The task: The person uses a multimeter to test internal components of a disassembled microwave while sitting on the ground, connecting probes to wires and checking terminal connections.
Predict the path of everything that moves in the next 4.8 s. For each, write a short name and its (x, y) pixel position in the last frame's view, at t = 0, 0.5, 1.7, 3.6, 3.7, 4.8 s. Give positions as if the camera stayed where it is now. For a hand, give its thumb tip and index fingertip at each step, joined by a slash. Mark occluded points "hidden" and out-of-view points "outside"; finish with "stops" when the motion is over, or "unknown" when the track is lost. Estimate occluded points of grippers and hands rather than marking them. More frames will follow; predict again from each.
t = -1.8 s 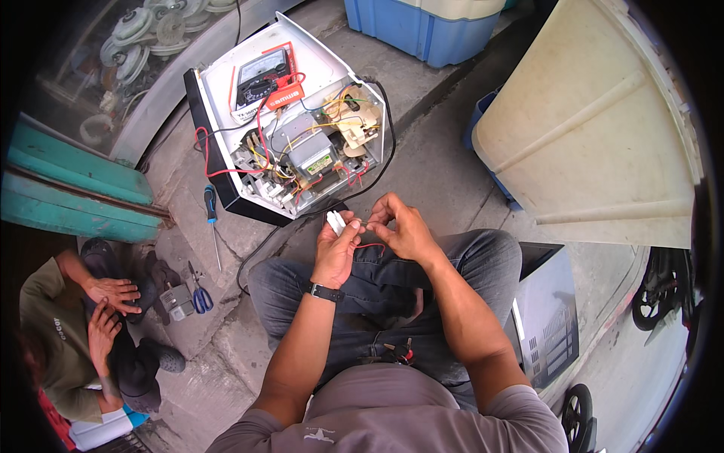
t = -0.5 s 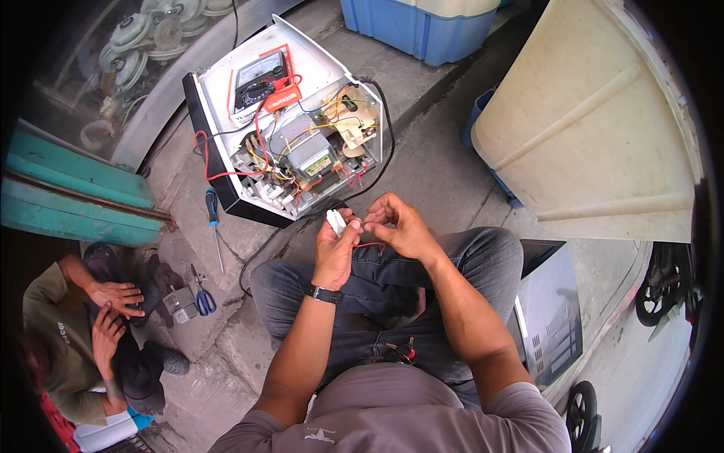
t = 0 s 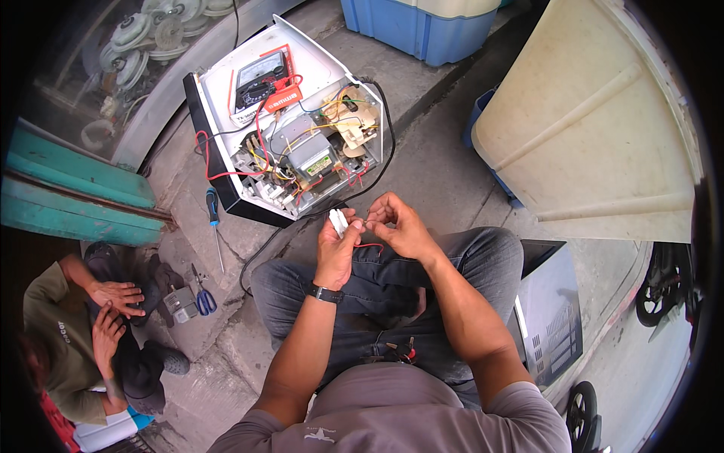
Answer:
white plastic fuse holder with red wires: (338, 221) (344, 222) (351, 211) (351, 193) stops
left hand: (358, 221)/(353, 212) (360, 224)/(351, 211) (364, 214)/(357, 207) (360, 197)/(361, 185) stops
right hand: (371, 225)/(373, 213) (370, 228)/(372, 215) (371, 218)/(370, 215) (366, 194)/(369, 194) stops

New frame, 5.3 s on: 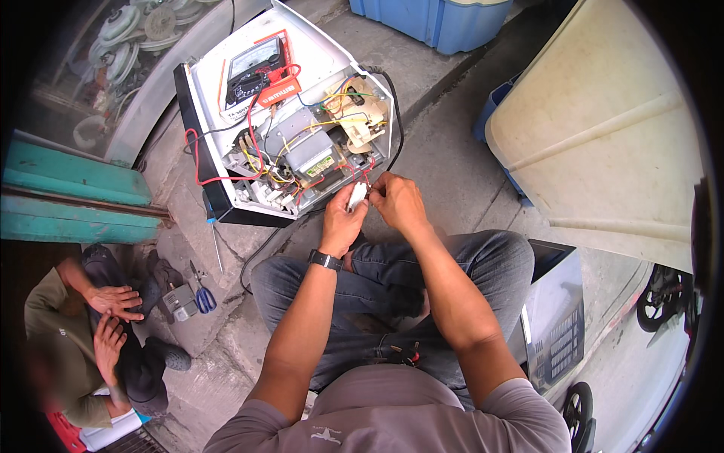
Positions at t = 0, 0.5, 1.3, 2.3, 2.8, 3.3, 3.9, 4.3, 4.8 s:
white plastic fuse holder with red wires: (358, 196) (357, 195) (359, 196) (345, 203) (345, 213) (345, 214) (344, 217) (349, 217) (351, 215)
left hand: (367, 201)/(365, 185) (366, 201)/(365, 184) (368, 201)/(366, 185) (364, 205)/(360, 193) (366, 215)/(360, 203) (366, 216)/(359, 200) (359, 219)/(350, 208) stops
right hand: (373, 194)/(379, 189) (374, 195)/(379, 187) (377, 194)/(382, 187) (377, 207)/(379, 201) (377, 224)/(379, 215) (377, 221)/(379, 213) (379, 224)/(380, 217) (380, 225)/(381, 220) (375, 224)/(371, 217)

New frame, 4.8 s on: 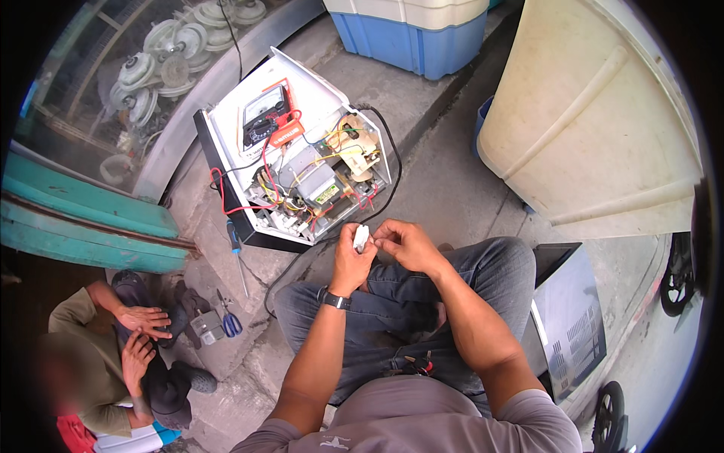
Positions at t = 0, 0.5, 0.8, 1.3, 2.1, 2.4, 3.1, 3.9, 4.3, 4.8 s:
white plastic fuse holder with red wires: (361, 238) (357, 218) (358, 216) (358, 216) (360, 217) (360, 217) (361, 217) (361, 219) (364, 221) (371, 229)
left hand: (372, 239)/(363, 231) (368, 218)/(364, 211) (371, 216)/(365, 207) (370, 216)/(367, 208) (371, 217)/(367, 207) (370, 217)/(367, 209) (372, 218)/(367, 208) (373, 218)/(368, 208) (374, 221)/(372, 213) (369, 221)/(374, 214)
right hand: (382, 244)/(378, 238) (382, 214)/(384, 209) (381, 213)/(384, 207) (380, 215)/(383, 208) (379, 215)/(382, 209) (379, 216)/(382, 211) (380, 215)/(380, 210) (381, 216)/(381, 209) (382, 219)/(383, 215) (384, 223)/(385, 216)

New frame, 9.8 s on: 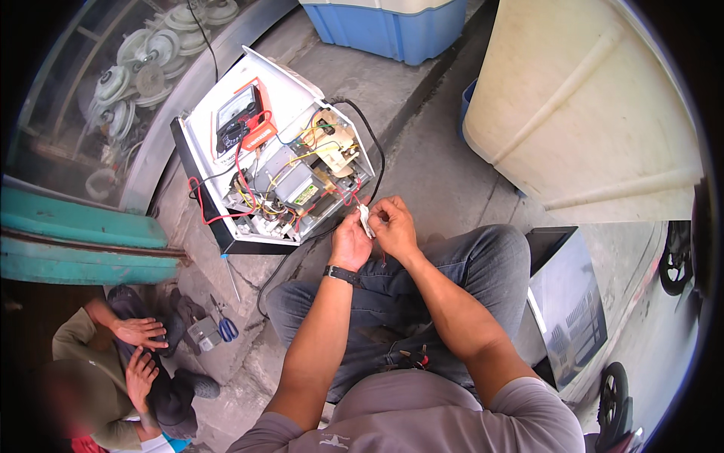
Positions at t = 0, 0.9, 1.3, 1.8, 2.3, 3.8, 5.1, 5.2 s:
white plastic fuse holder with red wires: (365, 221) (361, 207) stops
left hand: (356, 210)/(368, 199) (352, 203)/(362, 193) (354, 201)/(364, 191) (363, 200)/(367, 191) (366, 202)/(368, 190) (353, 197)/(362, 191) stops

